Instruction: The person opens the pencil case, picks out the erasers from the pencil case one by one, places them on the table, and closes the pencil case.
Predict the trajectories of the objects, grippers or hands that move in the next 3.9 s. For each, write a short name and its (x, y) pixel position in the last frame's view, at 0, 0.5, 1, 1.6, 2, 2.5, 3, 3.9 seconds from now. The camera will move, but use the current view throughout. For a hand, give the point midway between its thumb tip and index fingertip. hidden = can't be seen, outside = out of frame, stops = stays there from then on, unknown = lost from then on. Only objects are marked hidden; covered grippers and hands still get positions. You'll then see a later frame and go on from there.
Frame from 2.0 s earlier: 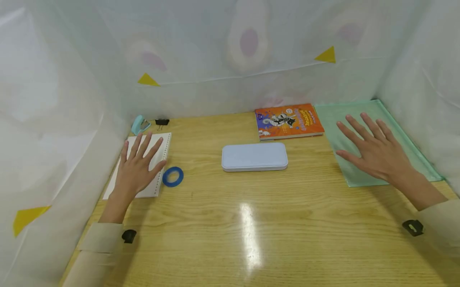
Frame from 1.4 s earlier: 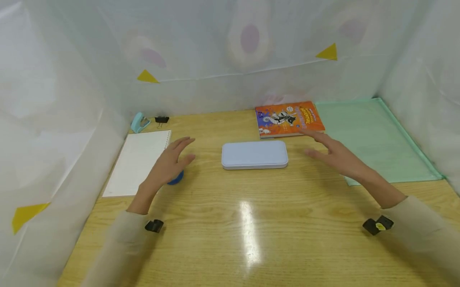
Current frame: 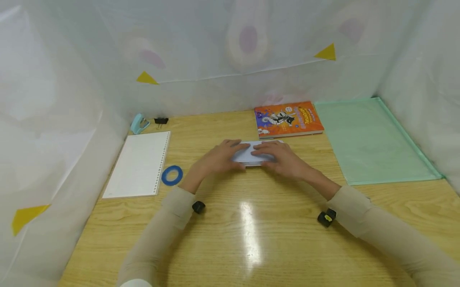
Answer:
left hand: (250, 156) (248, 148) (248, 147) (248, 146) (248, 147) (249, 151) (248, 156) (234, 150)
right hand: (259, 158) (257, 150) (256, 149) (256, 149) (256, 149) (271, 151) (273, 153) (281, 117)

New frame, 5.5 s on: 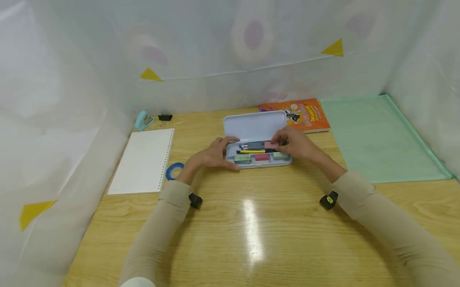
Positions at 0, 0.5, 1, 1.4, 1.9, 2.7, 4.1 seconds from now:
light pink eraser: (270, 145) (277, 141) (300, 139) stops
dark blue-grey eraser: (255, 145) (255, 145) (255, 145) (255, 145) (255, 145) (254, 146) (319, 139)
right hand: (277, 146) (284, 141) (307, 138) (303, 138) (280, 140) (259, 148) (327, 137)

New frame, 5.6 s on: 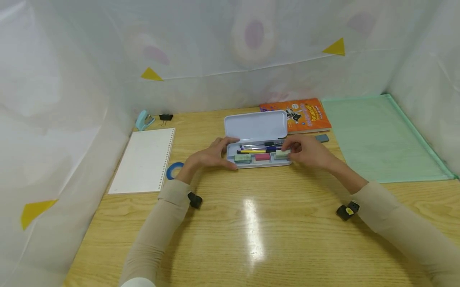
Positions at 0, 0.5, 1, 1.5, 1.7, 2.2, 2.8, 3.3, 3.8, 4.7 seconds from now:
off-white eraser: (283, 153) (303, 147) (302, 149) hidden hidden hidden hidden hidden (304, 150) (304, 150)
off-white eraser: hidden (280, 156) (280, 156) (280, 156) (280, 156) (280, 157) (282, 157) (283, 156) (297, 146) (323, 148)
right hand: (289, 154) (308, 148) (308, 147) (295, 150) (286, 157) (286, 160) (285, 158) (285, 158) (303, 143) (328, 144)

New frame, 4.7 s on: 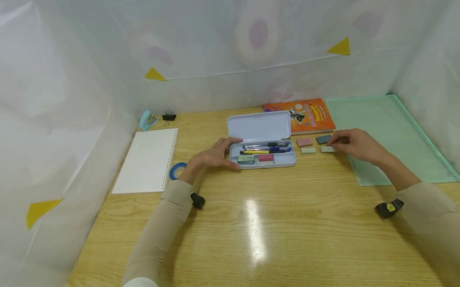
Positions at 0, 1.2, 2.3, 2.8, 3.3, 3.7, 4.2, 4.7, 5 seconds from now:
bright pink eraser: (265, 158) (265, 158) (265, 158) (272, 154) (306, 151) (312, 158) stops
right hand: (333, 145) (277, 157) (267, 161) (276, 156) (309, 153) (316, 158) (305, 155) (275, 161) (269, 164)

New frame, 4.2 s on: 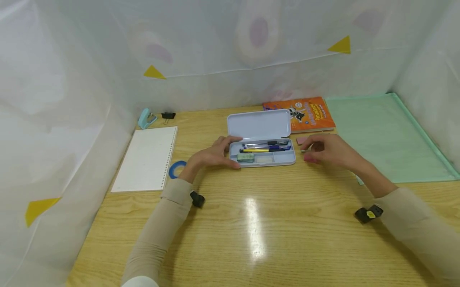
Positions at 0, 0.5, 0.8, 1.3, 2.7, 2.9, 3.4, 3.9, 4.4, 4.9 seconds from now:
white eraser: (264, 159) (264, 159) (264, 159) (264, 159) (332, 158) stops
right hand: (305, 153) (275, 160) (269, 163) (268, 160) (337, 155) (336, 154) (325, 144) (275, 152) (252, 155) (251, 158)

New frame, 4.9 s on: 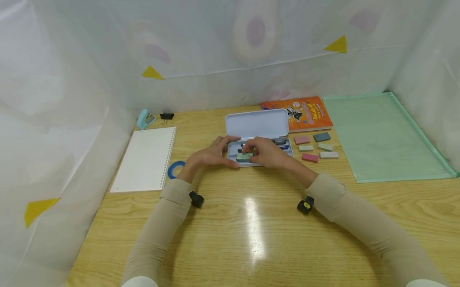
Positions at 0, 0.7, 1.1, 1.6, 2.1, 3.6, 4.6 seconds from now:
green eraser with printed wrapper: (244, 156) (291, 147) (309, 157) (310, 163) stops
right hand: (249, 157) (296, 148) (316, 156) (316, 161) (304, 152) (245, 164) (245, 160)

